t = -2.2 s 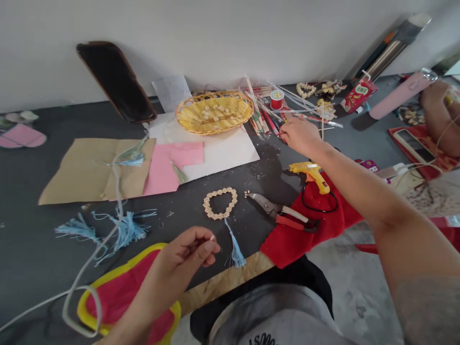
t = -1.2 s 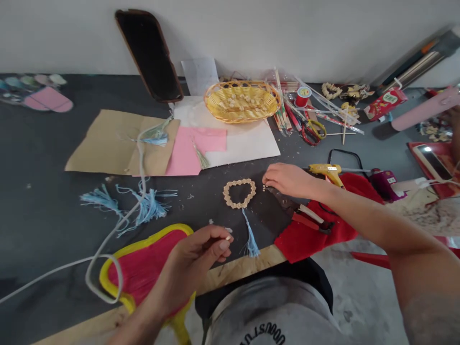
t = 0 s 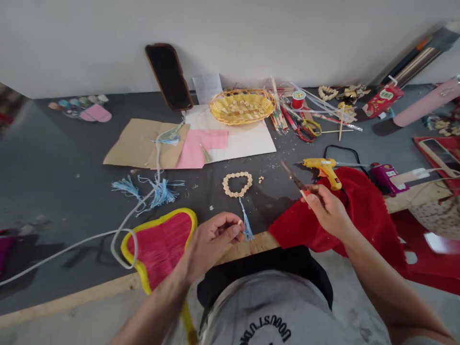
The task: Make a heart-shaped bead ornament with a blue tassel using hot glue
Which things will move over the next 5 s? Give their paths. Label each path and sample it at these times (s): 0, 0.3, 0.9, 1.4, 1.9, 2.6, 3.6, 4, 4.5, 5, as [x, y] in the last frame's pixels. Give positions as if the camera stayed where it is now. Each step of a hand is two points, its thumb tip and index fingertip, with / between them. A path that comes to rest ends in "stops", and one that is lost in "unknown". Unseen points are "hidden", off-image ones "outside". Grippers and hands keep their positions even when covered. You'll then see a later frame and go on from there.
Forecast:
red-handled pruning shears: [302, 188] [303, 194] [273, 211] [272, 214] [275, 215] [277, 218] [288, 203] [296, 210] stops
short wooden stick: [239, 223] [245, 206] [246, 193] [248, 195] [249, 195] [251, 197] [240, 193] [237, 205] [222, 215] [232, 226]
left hand: [243, 224]/[241, 228] [250, 208]/[247, 211] [251, 196]/[248, 199] [253, 198]/[249, 203] [255, 198]/[252, 204] [261, 202]/[255, 211] [247, 196]/[240, 200] [243, 207]/[237, 212] [227, 215]/[223, 221] [239, 228]/[233, 232]
right hand: [305, 198]/[303, 193] [298, 208]/[298, 204] [291, 223]/[279, 218] [290, 226]/[277, 221] [288, 226]/[276, 205] [290, 230]/[275, 207] [290, 218]/[292, 196] [279, 144]/[274, 140] [264, 142]/[263, 146] [266, 173]/[262, 177]

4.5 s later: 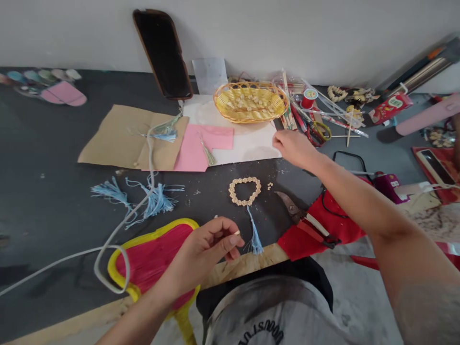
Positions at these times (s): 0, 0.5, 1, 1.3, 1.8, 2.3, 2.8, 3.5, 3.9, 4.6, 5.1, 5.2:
red-handled pruning shears: [305, 218] [305, 218] [300, 214] [301, 215] [326, 211] [294, 224] [286, 224] [293, 226] [294, 223] [296, 227] stops
short wooden stick: [236, 233] [253, 253] [259, 246] [264, 244] [266, 242] [273, 221] [275, 213] [285, 211] [286, 207] [289, 211] [293, 213] [294, 214]
left hand: [245, 234]/[237, 238] [260, 251]/[250, 252] [261, 246]/[255, 249] [259, 244]/[258, 245] [263, 240]/[259, 242] [269, 221]/[263, 221] [271, 214]/[264, 216] [281, 212]/[272, 221] [282, 210]/[274, 218] [289, 216]/[275, 221] [291, 219]/[278, 221] [293, 220]/[279, 221]
right hand: [275, 145]/[274, 149] [277, 180]/[272, 182] [307, 233]/[307, 225] [306, 231]/[306, 223] [326, 234]/[321, 220] [311, 241]/[297, 231] [309, 240]/[293, 229] [307, 243]/[295, 220] [309, 235]/[296, 215] [310, 240]/[296, 219] [308, 241]/[298, 218] [308, 243]/[297, 219]

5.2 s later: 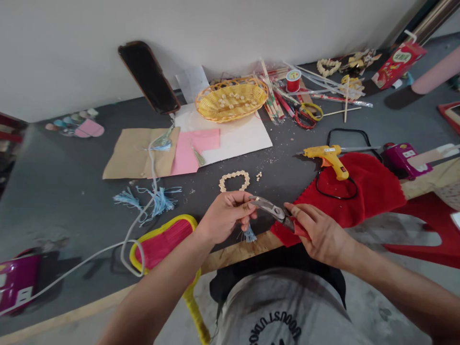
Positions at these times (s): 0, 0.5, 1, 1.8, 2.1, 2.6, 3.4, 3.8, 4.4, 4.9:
red-handled pruning shears: [283, 216] [285, 204] [257, 131] [257, 125] stops
short wooden stick: [253, 198] [246, 191] [215, 192] [222, 142] [223, 144] [225, 147] [225, 147] [225, 147] [225, 147] hidden
bead heart with blue tassel: [234, 185] [234, 185] [234, 185] [234, 185] [234, 185] [234, 185] [235, 188] [234, 189] [233, 189] [239, 195]
left hand: [264, 205]/[257, 209] [253, 194]/[248, 200] [221, 195]/[221, 193] [222, 148]/[225, 148] [220, 158]/[225, 152] [223, 209]/[234, 201] [229, 225]/[242, 209] [228, 224]/[242, 208] [231, 223]/[241, 209] [226, 222]/[241, 208]
right hand: [298, 228]/[283, 206] [296, 217]/[286, 200] [272, 137]/[257, 124] [274, 183]/[275, 184] [269, 174]/[267, 176] [275, 183]/[270, 183] [253, 246]/[247, 236] [257, 239]/[258, 241] [257, 245]/[251, 231] [274, 253]/[271, 241]

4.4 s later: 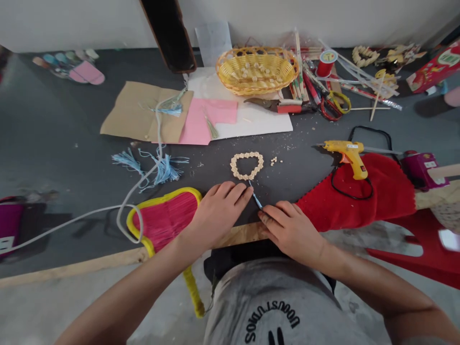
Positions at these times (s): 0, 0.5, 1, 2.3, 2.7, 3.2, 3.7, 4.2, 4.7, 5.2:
yellow hot glue gun: [348, 153] [348, 153] [347, 152] [340, 164] [340, 166] [340, 165] [328, 176] [304, 182] [305, 176] [305, 175]
small wooden bead: hidden hidden hidden hidden hidden [279, 158] [250, 183] [244, 188] [246, 191] [247, 193]
left hand: [238, 204]/[251, 191] [234, 202]/[250, 190] [233, 203]/[251, 190] [272, 154]/[272, 158] [276, 156]/[274, 159] [277, 156]/[275, 160] [249, 180]/[246, 178] [247, 191]/[244, 188] [247, 194]/[246, 190] [246, 194]/[244, 193]
right hand: [263, 230]/[258, 215] [284, 240]/[281, 227] [348, 163]/[356, 166] [331, 176]/[328, 171] [331, 176]/[328, 173] [331, 176]/[328, 174] [324, 189]/[310, 191] [307, 195]/[294, 198] [309, 188]/[299, 187] [310, 186]/[299, 187]

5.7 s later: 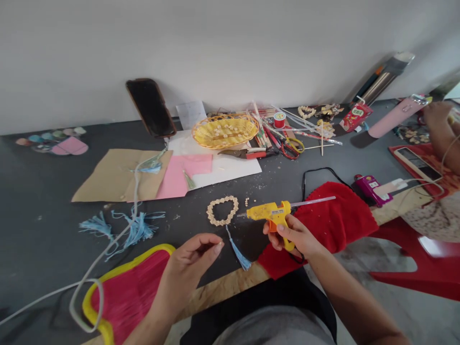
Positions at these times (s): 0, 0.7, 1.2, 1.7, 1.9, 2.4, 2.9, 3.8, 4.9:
yellow hot glue gun: [273, 214] [272, 219] [272, 226] [265, 235] [264, 236] [264, 236] [263, 236] [264, 235] [272, 220]
left hand: [219, 247]/[219, 245] [216, 244]/[215, 244] [214, 240]/[213, 238] [216, 240]/[215, 236] [216, 241]/[216, 236] [218, 241]/[217, 236] [217, 241]/[216, 236] [218, 241]/[218, 235] [215, 239]/[212, 235]
right hand: [278, 226]/[272, 227] [277, 231]/[264, 234] [277, 239]/[263, 243] [269, 251]/[258, 255] [268, 252]/[258, 256] [267, 253]/[259, 256] [266, 253]/[259, 258] [265, 253]/[264, 260] [283, 245]/[265, 234]

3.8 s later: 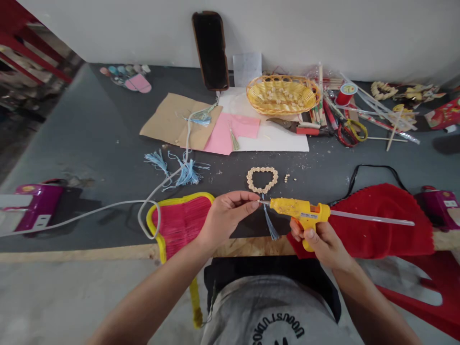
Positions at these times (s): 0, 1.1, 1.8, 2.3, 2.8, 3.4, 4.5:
yellow hot glue gun: [304, 214] [319, 202] [333, 201] [338, 198] [347, 194] [344, 190] [344, 190]
right hand: [305, 230]/[298, 236] [330, 230]/[307, 212] [346, 236]/[322, 205] [345, 208]/[328, 201] [356, 202]/[358, 204] [274, 225]/[278, 230] [275, 226]/[278, 233]

